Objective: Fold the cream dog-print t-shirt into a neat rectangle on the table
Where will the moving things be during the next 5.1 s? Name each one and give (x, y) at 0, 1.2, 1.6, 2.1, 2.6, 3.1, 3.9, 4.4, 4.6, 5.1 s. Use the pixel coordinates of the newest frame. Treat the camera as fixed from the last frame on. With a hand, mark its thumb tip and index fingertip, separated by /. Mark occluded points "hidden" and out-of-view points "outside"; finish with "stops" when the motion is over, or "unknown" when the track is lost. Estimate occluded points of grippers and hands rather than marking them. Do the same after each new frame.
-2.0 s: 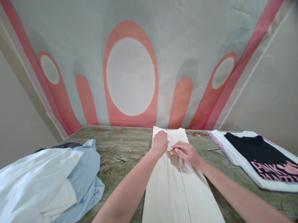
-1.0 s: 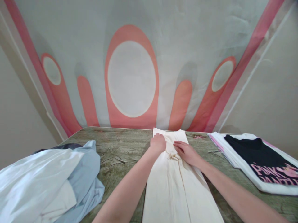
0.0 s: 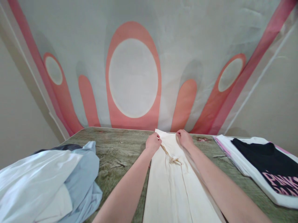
cream dog-print t-shirt: (176, 178) (178, 188) (178, 188) (178, 188) (178, 191) stops
left hand: (159, 140)/(159, 138) (180, 153)/(176, 143) (179, 153)/(175, 142) (180, 153)/(175, 142) (183, 153)/(182, 152) (181, 162)/(181, 163) (178, 160)/(179, 161) (175, 155)/(178, 156) (174, 153)/(179, 153) (168, 149)/(172, 150)
right hand: (178, 133)/(177, 134) (179, 142)/(178, 136) (184, 145)/(184, 139) (191, 161)/(187, 154) (184, 171)/(187, 167) (190, 173)/(187, 171) (189, 173)/(181, 168) (188, 173)/(181, 170) stops

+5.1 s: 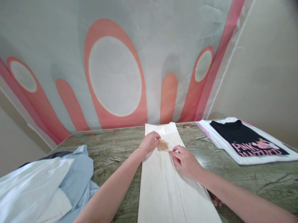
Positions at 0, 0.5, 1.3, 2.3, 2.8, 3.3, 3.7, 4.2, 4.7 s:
cream dog-print t-shirt: (169, 174) (169, 174) (168, 174) (169, 170) (169, 170) (169, 168) stops
left hand: (157, 140)/(161, 140) (155, 140)/(159, 140) (161, 143)/(165, 143) (160, 146)/(162, 148) (151, 134)/(152, 133) (151, 134)/(150, 135) (150, 131)/(150, 131) (151, 126)/(153, 125) (154, 131)/(155, 130)
right hand: (175, 157)/(169, 156) (174, 157)/(169, 156) (175, 157)/(169, 156) (171, 147)/(167, 149) (166, 148)/(164, 149) (165, 147)/(162, 148) stops

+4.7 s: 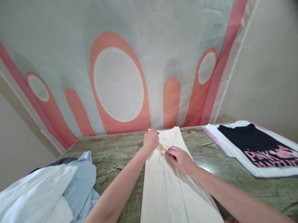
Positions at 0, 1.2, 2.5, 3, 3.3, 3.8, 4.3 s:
left hand: (157, 137)/(159, 136) (158, 143)/(157, 138) (167, 149)/(164, 140) (160, 143)/(161, 143) (156, 144)/(158, 142) (158, 148)/(162, 147) (160, 145)/(164, 140)
right hand: (171, 155)/(165, 155) (173, 126)/(172, 127) (178, 128)/(177, 125) (171, 139)/(172, 134) (164, 155)/(162, 152) (168, 149)/(167, 150) (165, 159)/(160, 154)

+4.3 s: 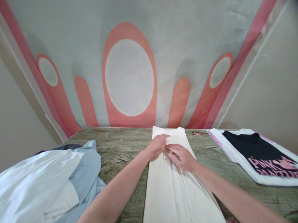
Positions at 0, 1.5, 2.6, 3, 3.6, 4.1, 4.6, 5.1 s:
cream dog-print t-shirt: (176, 177) (176, 177) (178, 167) (172, 145) stops
left hand: (165, 142)/(170, 138) outside (165, 195)/(174, 200) (159, 121)/(164, 125) (158, 134)/(157, 125) (157, 135)/(155, 126) (157, 133)/(157, 126) (184, 150)/(186, 144)
right hand: (170, 155)/(165, 150) outside (229, 195)/(217, 186) (188, 131)/(183, 128) (186, 134)/(183, 129) (183, 128)/(183, 128) (181, 126)/(181, 123) (185, 131)/(184, 126)

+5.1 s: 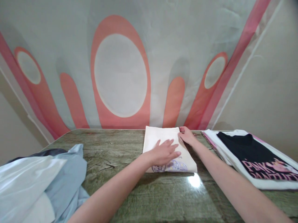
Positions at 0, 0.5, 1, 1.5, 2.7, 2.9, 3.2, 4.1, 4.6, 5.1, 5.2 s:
cream dog-print t-shirt: (167, 149) (165, 149) (167, 150) (167, 150) (165, 151) (165, 151) (165, 151) (164, 153) (164, 154) (165, 157) (163, 158)
left hand: (177, 154)/(179, 147) (185, 171)/(186, 157) (183, 169)/(186, 159) (183, 171)/(187, 159) (197, 192)/(196, 173) (197, 193)/(195, 173) (169, 185)/(171, 166) (142, 176)/(145, 161) (151, 189)/(155, 179) (152, 186)/(155, 180) (150, 180)/(152, 174)
right hand: (179, 133)/(179, 128) (184, 143)/(183, 138) (195, 168)/(190, 158) (197, 174)/(191, 160) (178, 150)/(178, 140) (178, 147)/(179, 137) (167, 151)/(165, 140) (155, 171)/(150, 158) (162, 165)/(157, 155) stops

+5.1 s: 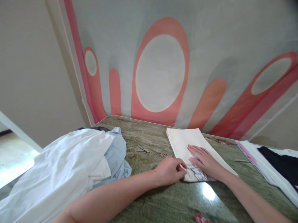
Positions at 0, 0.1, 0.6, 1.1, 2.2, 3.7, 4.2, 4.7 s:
cream dog-print t-shirt: (196, 154) (196, 153) (197, 154) (197, 154) hidden (200, 157) (201, 157) (209, 154)
left hand: (186, 173)/(187, 170) (184, 167)/(184, 164) (186, 147)/(186, 139) (176, 134)/(175, 128) unknown
right hand: (191, 160)/(187, 148) (191, 160)/(187, 148) (191, 160)/(187, 148) (191, 159)/(187, 148) (183, 181)/(177, 160) (213, 154)/(208, 148) (218, 156)/(216, 157) (214, 135)/(205, 133)

